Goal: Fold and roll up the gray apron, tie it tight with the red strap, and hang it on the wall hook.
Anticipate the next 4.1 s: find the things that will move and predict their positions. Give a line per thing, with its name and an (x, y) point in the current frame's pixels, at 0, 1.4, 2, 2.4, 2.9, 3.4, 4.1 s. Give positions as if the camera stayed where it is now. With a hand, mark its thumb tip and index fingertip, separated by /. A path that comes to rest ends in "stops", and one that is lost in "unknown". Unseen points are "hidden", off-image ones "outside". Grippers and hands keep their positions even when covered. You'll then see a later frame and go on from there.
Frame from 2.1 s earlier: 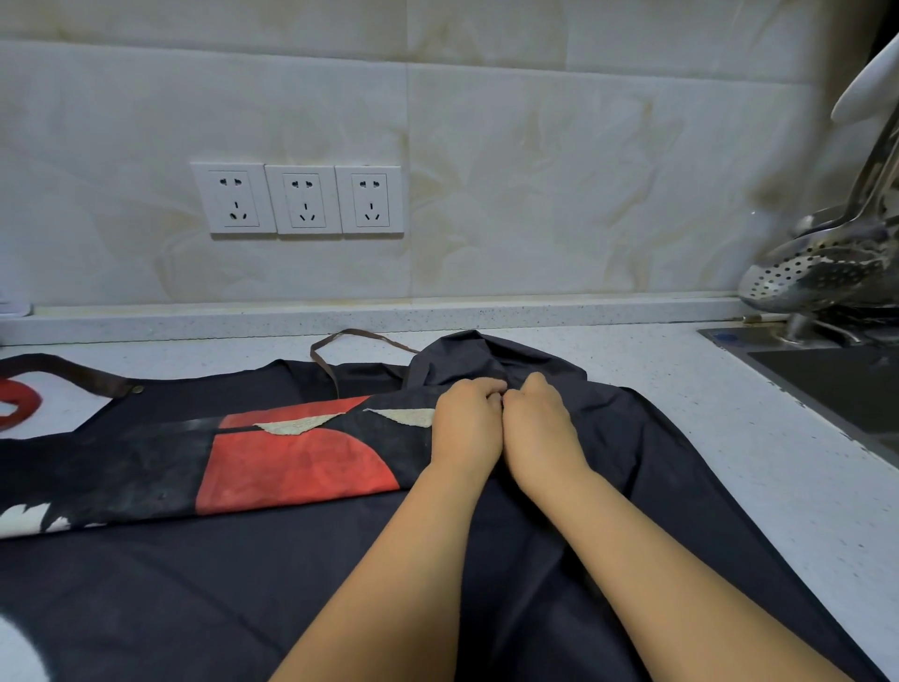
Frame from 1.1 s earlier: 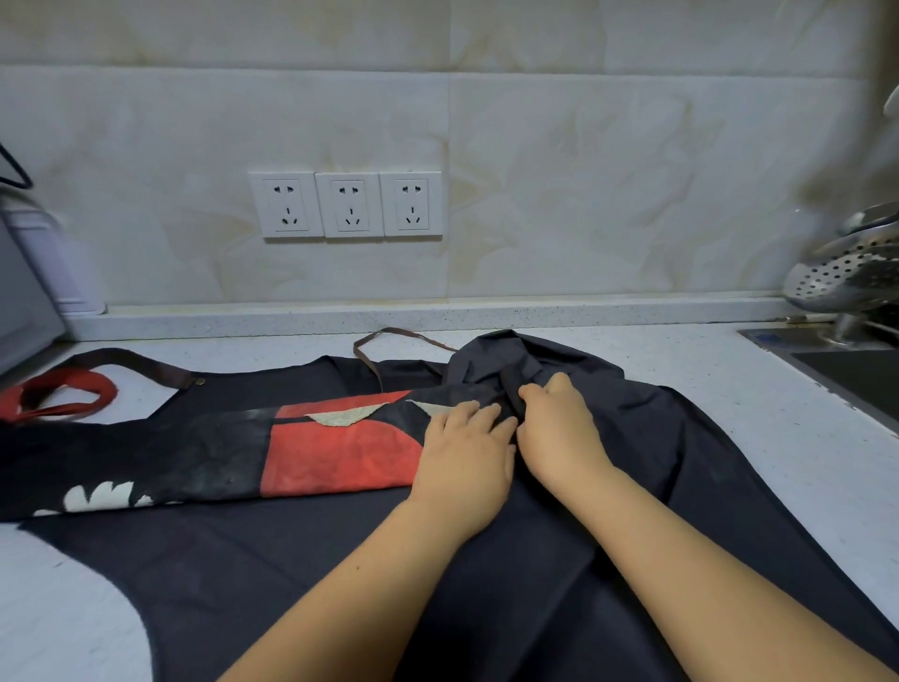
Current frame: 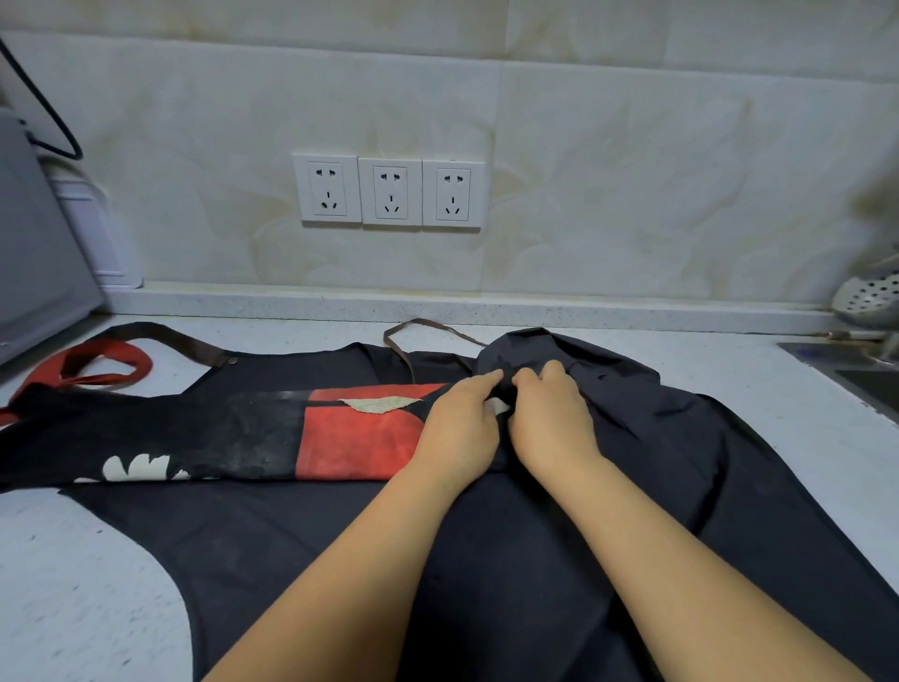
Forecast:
dark gray apron with daisy print and red straps: (288, 436) (275, 435) (256, 436) (247, 434) (236, 434) (233, 434) (211, 433)
left hand: (490, 402)/(502, 371) (462, 402)/(485, 374) (453, 416)/(451, 367) (473, 445)/(450, 373) (401, 449)/(396, 404) (364, 423)/(373, 406) (373, 419)/(334, 405)
right hand: (523, 396)/(523, 390) (491, 400)/(508, 404) (450, 400)/(469, 381) (448, 406)/(460, 410) (404, 416)/(428, 407) (399, 404)/(412, 398) (339, 401)/(369, 401)

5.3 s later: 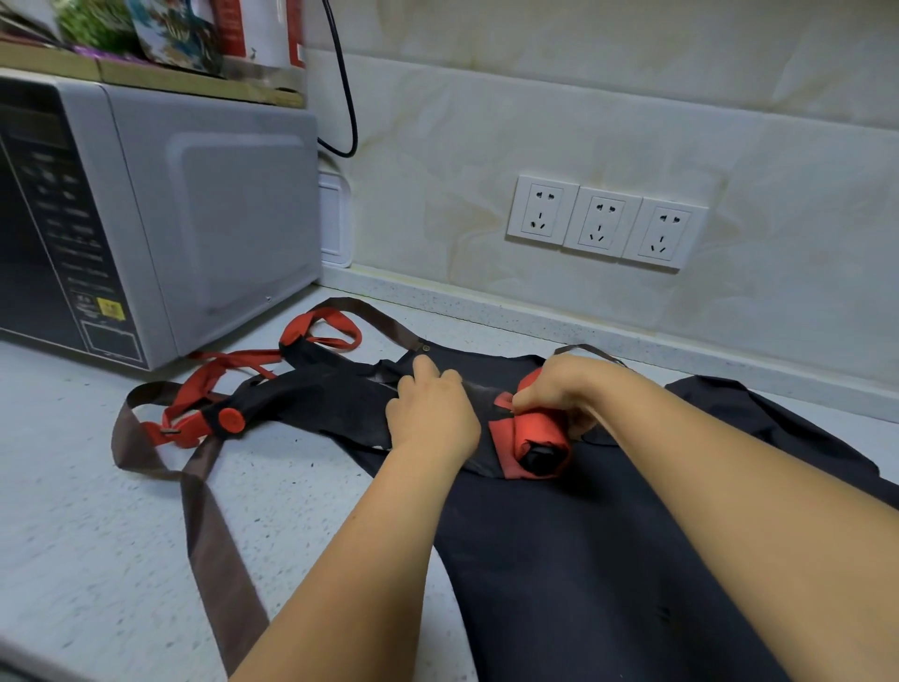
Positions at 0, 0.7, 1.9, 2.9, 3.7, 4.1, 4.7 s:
dark gray apron with daisy print and red straps: (428, 418) (440, 419) (436, 413) (507, 437) (544, 470) (543, 466) (542, 457)
left hand: (459, 403)/(452, 373) (465, 389)/(461, 393) (476, 386)/(480, 387) (550, 442)/(545, 397) (479, 437)/(494, 426) (517, 408)/(529, 413) (580, 459)/(534, 429)
right hand: (505, 403)/(542, 405) (524, 416)/(547, 412) (472, 392)/(492, 393) (530, 411)/(548, 427) (568, 403)/(585, 415) (564, 429)/(557, 392) (562, 389)/(560, 365)

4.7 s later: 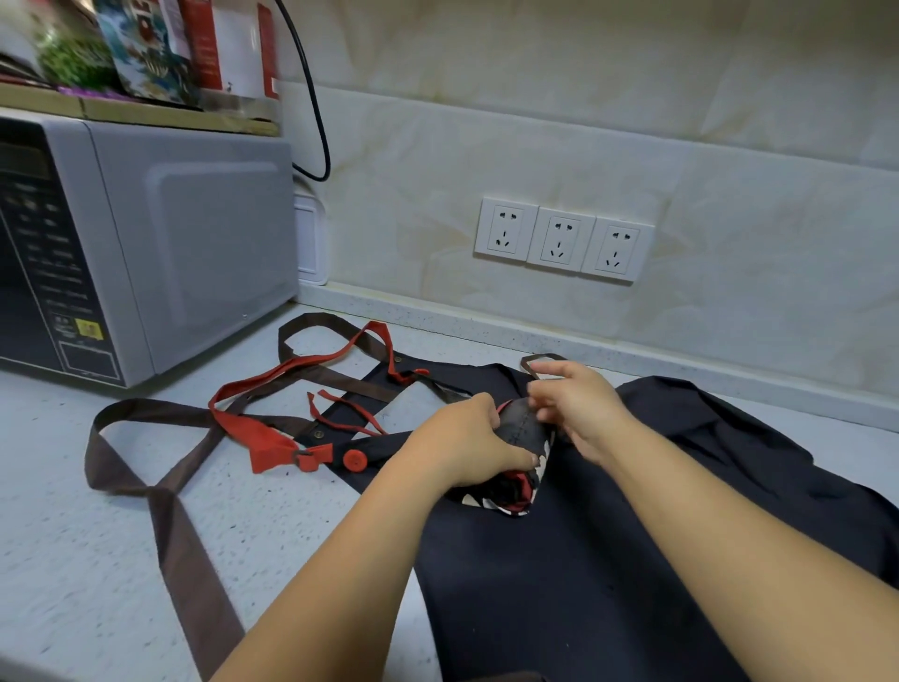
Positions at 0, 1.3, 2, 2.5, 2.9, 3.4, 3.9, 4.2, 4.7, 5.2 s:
dark gray apron with daisy print and red straps: (506, 457) (487, 462) (515, 479) (515, 481) (520, 485) (518, 486) (520, 471) (530, 473) (520, 471) (517, 467)
left hand: (538, 456)/(497, 431) (526, 457)/(492, 449) (510, 424)/(511, 436) (497, 417)/(491, 454) (503, 428)/(523, 414) (516, 428)/(519, 414) (449, 409)/(456, 436) (469, 408)/(471, 434) (449, 415)/(462, 436) (401, 448)/(413, 461)
right hand: (524, 394)/(523, 371) (443, 422)/(470, 426) (518, 398)/(522, 406) (505, 422)/(487, 410) (530, 399)/(508, 419) (535, 399)/(515, 423) (619, 430)/(589, 446) (634, 460)/(618, 484) (519, 514)/(521, 429) (519, 502)/(521, 428)

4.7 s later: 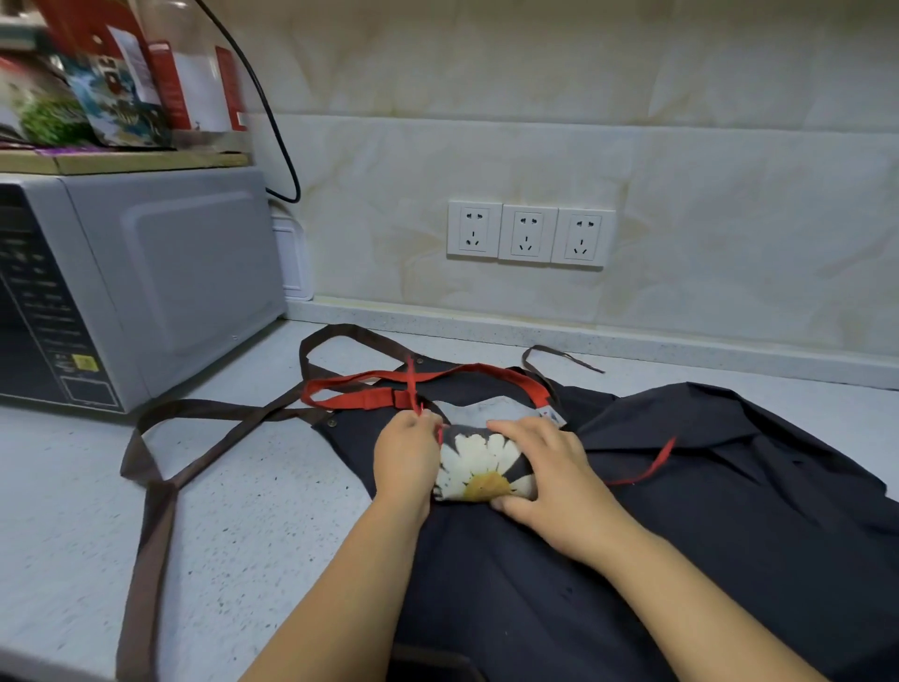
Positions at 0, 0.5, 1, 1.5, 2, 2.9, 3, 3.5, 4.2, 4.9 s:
dark gray apron with daisy print and red straps: (489, 460) (486, 456) (498, 452) (505, 421) (501, 407) (504, 399) (500, 405) (442, 371) (424, 374) (419, 376)
left hand: (421, 413)/(435, 432) (377, 449)/(388, 459) (513, 502)/(513, 408) (533, 451)/(493, 401) (541, 431)/(495, 404) (535, 434)/(494, 388) (531, 441)/(494, 392) (452, 339)/(431, 348) (434, 338)/(434, 358) (426, 342)/(431, 360)
right hand: (487, 499)/(484, 420) (489, 488)/(487, 419) (490, 472)/(484, 410) (520, 409)/(533, 385) (546, 394)/(553, 373) (656, 359)/(686, 388) (706, 350)/(730, 387) (552, 394)/(540, 385) (484, 428)/(490, 410) (500, 404)/(487, 428)

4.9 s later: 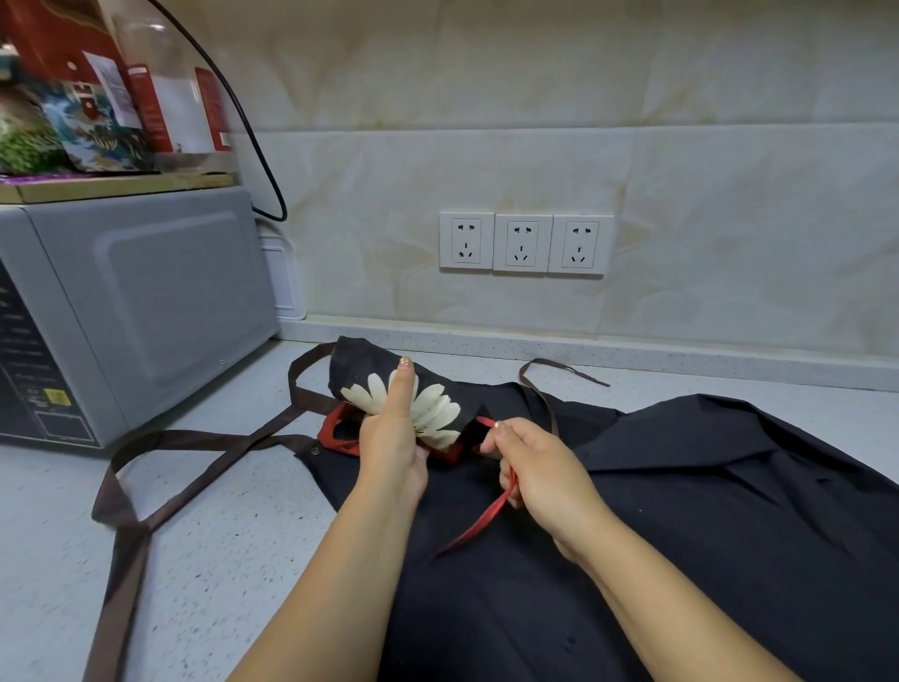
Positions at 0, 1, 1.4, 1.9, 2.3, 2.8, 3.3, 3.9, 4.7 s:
dark gray apron with daisy print and red straps: (407, 398) (480, 387) (500, 394) (487, 386) (503, 378) (513, 387) (476, 380) (501, 425) (468, 422)
left hand: (414, 361)/(422, 380) (481, 358)/(494, 382) (490, 368)/(511, 398) (488, 363)/(497, 389) (537, 430)/(505, 386) (521, 435)/(486, 399) (506, 406)/(461, 401) (520, 424)/(483, 385) (458, 387)/(502, 393)
right hand: (495, 427)/(481, 453) (488, 443)/(480, 449) (512, 439)/(509, 438) (492, 437)/(482, 434) (617, 385)/(590, 375) (568, 373)/(562, 378) (536, 370)/(512, 374) (577, 396)/(549, 395) (556, 444)/(545, 395)

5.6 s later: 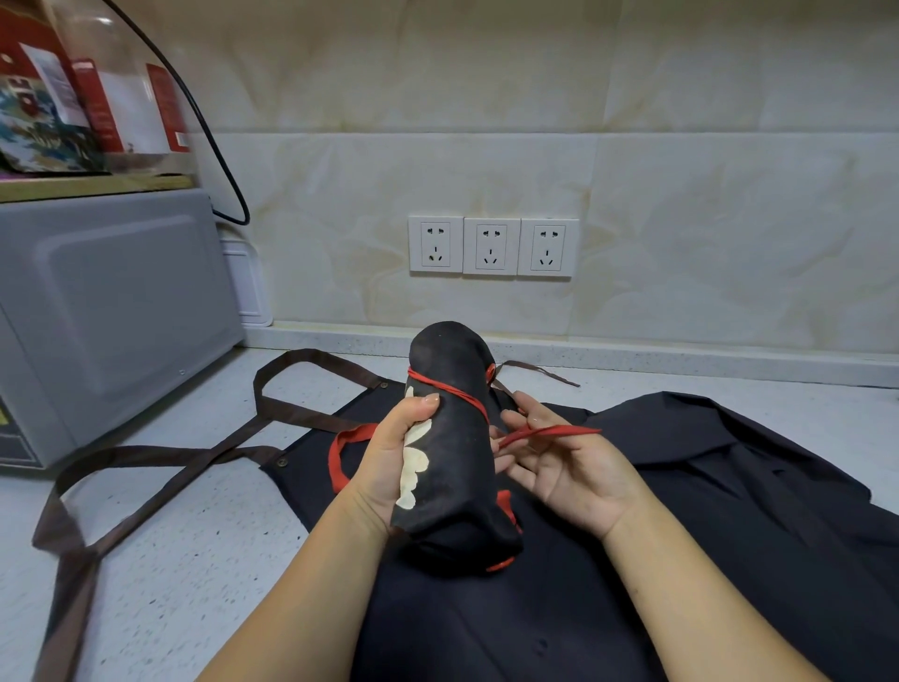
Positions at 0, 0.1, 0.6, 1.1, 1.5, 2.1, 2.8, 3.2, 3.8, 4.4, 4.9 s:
dark gray apron with daisy print and red straps: (452, 444) (455, 450) (464, 458) (492, 446) (499, 446) (497, 440) (498, 450) (507, 469) (493, 471) (496, 476) (499, 483)
left hand: (455, 415)/(486, 431) (463, 417)/(492, 434) (472, 443)/(500, 451) (520, 425)/(505, 413) (515, 406)/(494, 438) (505, 409)/(491, 454) (472, 438)/(454, 486) (487, 435)/(475, 445) (475, 422)/(484, 419) (488, 420)/(492, 439) (489, 416)/(502, 419)
right hand: (524, 421)/(507, 397) (525, 425)/(506, 399) (526, 420)/(510, 397) (523, 411)/(520, 389) (558, 417)/(550, 394) (602, 409)/(589, 379) (466, 465)/(500, 388) (463, 468)/(500, 405) (497, 423)/(488, 415) (490, 429)/(481, 416) (508, 408)/(496, 412)

